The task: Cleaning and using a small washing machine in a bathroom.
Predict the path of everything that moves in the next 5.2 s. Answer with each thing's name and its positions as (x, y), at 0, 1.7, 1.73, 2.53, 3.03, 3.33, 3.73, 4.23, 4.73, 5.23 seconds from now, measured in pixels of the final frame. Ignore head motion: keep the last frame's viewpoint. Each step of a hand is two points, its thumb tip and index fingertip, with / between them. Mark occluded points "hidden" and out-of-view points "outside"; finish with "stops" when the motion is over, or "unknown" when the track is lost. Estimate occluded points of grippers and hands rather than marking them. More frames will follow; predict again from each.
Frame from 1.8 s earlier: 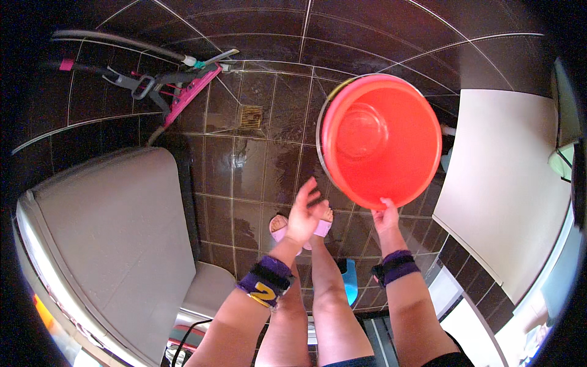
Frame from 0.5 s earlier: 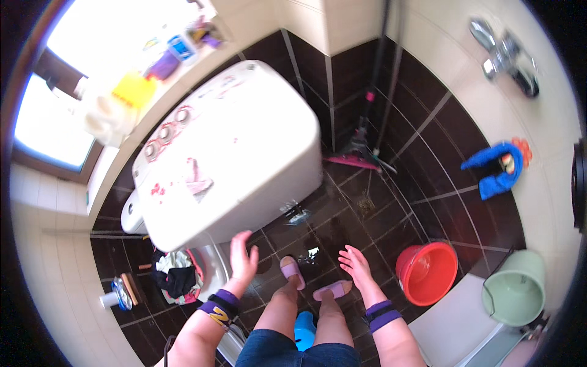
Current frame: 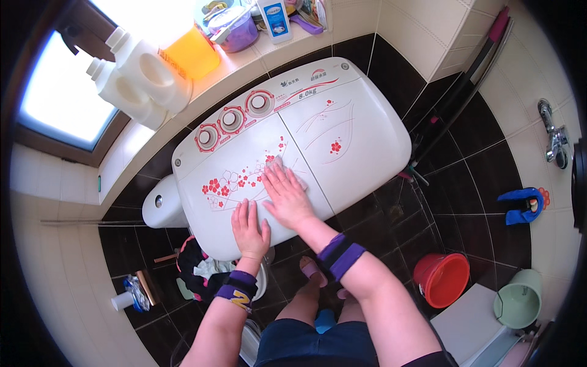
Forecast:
pale pink cleaning cloth: (274, 167) (310, 232) (319, 227) (356, 204) (325, 220) (320, 216) (334, 201) (260, 233) (269, 221) (264, 222)
left hand: (262, 220)/(252, 200) (251, 220)/(247, 201) (250, 221)/(246, 201) unknown
right hand: (265, 198)/(264, 171) (333, 220)/(326, 214) (336, 218)/(330, 211) (351, 201)/(351, 210) (315, 232)/(319, 223) (315, 222)/(316, 220) (328, 205)/(338, 202) (261, 241)/(257, 242) (271, 229)/(265, 232) (258, 235)/(254, 235)

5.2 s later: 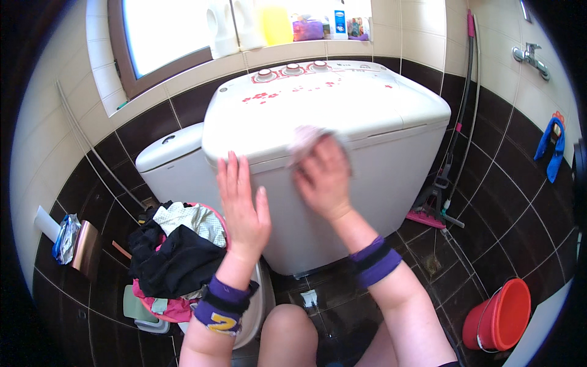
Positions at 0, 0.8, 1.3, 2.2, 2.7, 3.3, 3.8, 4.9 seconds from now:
pale pink cleaning cloth: (314, 145) (281, 215) (291, 241) (321, 195) (323, 221) (368, 208) (416, 167) (418, 137)
left hand: (260, 188)/(246, 155) (281, 254)/(255, 232) (282, 245)/(268, 237) (324, 224)/(330, 196) (321, 244)/(332, 226) (336, 226)/(352, 199) (347, 228)/(364, 203) (411, 182)/(411, 156)
right hand: (295, 178)/(297, 151) (279, 243)/(274, 229) (287, 259)/(279, 249) (324, 214)/(329, 193) (319, 242)/(328, 224) (340, 221)/(353, 203) (391, 170)/(403, 155) (395, 146)/(410, 124)

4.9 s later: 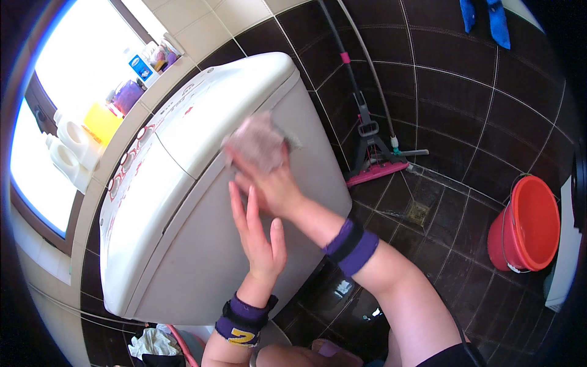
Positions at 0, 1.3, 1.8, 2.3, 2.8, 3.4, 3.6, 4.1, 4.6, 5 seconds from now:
pale pink cleaning cloth: (257, 142) (341, 225) (337, 154) (348, 228) (301, 243) (268, 234) (299, 263) (291, 262) (295, 285) (265, 294)
left hand: (276, 216)/(251, 185) (324, 255)/(320, 232) (321, 227)/(314, 206) (329, 257)/(327, 237) (297, 276)/(290, 254) (273, 291)/(261, 269) (292, 289)/(289, 269) (287, 301)/(283, 281) (291, 314)/(288, 298) (264, 316)/(261, 301)
right hand: (237, 177)/(229, 141) (321, 231)/(332, 215) (311, 171)/(323, 147) (337, 226)/(345, 220) (281, 259)/(289, 238) (257, 277)/(261, 248) (266, 285)/(273, 263) (260, 289)/(273, 266) (272, 306)/(283, 289) (239, 308)/(251, 286)

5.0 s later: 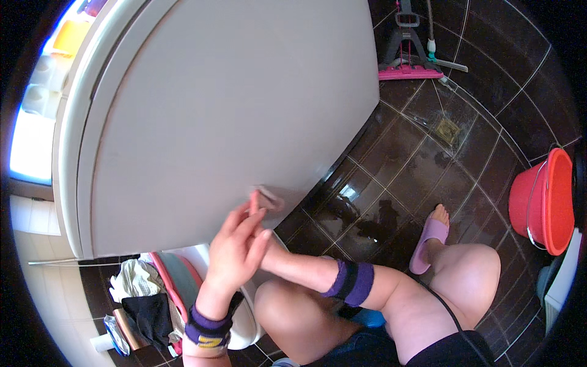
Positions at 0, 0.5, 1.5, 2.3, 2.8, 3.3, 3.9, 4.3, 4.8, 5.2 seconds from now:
pale pink cleaning cloth: (267, 197) (266, 225) (309, 160) (326, 65) (381, 83) (385, 67) (400, 18) outside (359, 10) outside
left hand: (264, 231)/(261, 208) (274, 230)/(273, 224) (255, 226)/(254, 206) (319, 173)/(313, 134) (363, 149)/(361, 121) (380, 147)/(379, 117) unknown
right hand: (231, 219)/(247, 186) (272, 220)/(267, 217) (283, 172)/(299, 144) (311, 93)/(306, 57) (364, 90)/(378, 72) (391, 63)/(378, 63) (397, 7)/(391, 14) outside/(348, 6) (365, 2)/(349, 22) outside

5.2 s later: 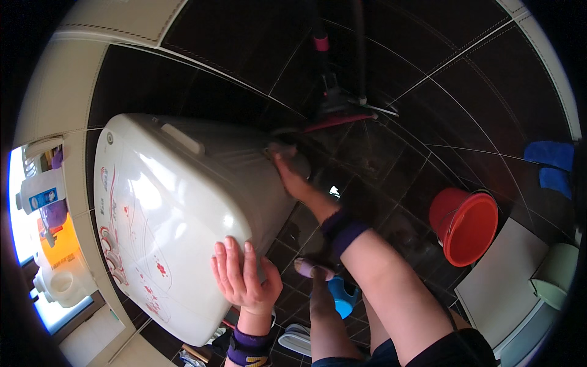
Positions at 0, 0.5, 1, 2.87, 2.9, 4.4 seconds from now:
pale pink cleaning cloth: (281, 151) (229, 160) (222, 157) (215, 82) (219, 85) (331, 223)
right hand: (276, 153)/(263, 147) (242, 179)/(223, 159) (223, 183)/(217, 157) (221, 112)/(203, 82) (222, 106)/(205, 74) (332, 233)/(332, 208)

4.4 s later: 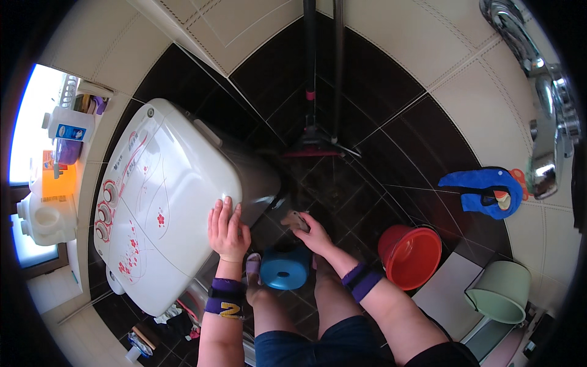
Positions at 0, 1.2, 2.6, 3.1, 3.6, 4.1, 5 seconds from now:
pale pink cleaning cloth: (294, 221) (327, 188) (363, 204) (398, 135) (454, 123) (383, 105) (435, 47)
left hand: (237, 220)/(238, 204) (317, 194)/(318, 190) (358, 189)/(356, 186) (404, 137)/(407, 127) (445, 145)/(465, 142) (394, 128)/(398, 106) (456, 83)/(466, 51)
right hand: (293, 228)/(297, 210) (329, 201)/(329, 193) (377, 213)/(382, 207) (398, 170)/(409, 160) (410, 161)/(415, 155) (387, 159)/(387, 154) (379, 165)/(381, 156)

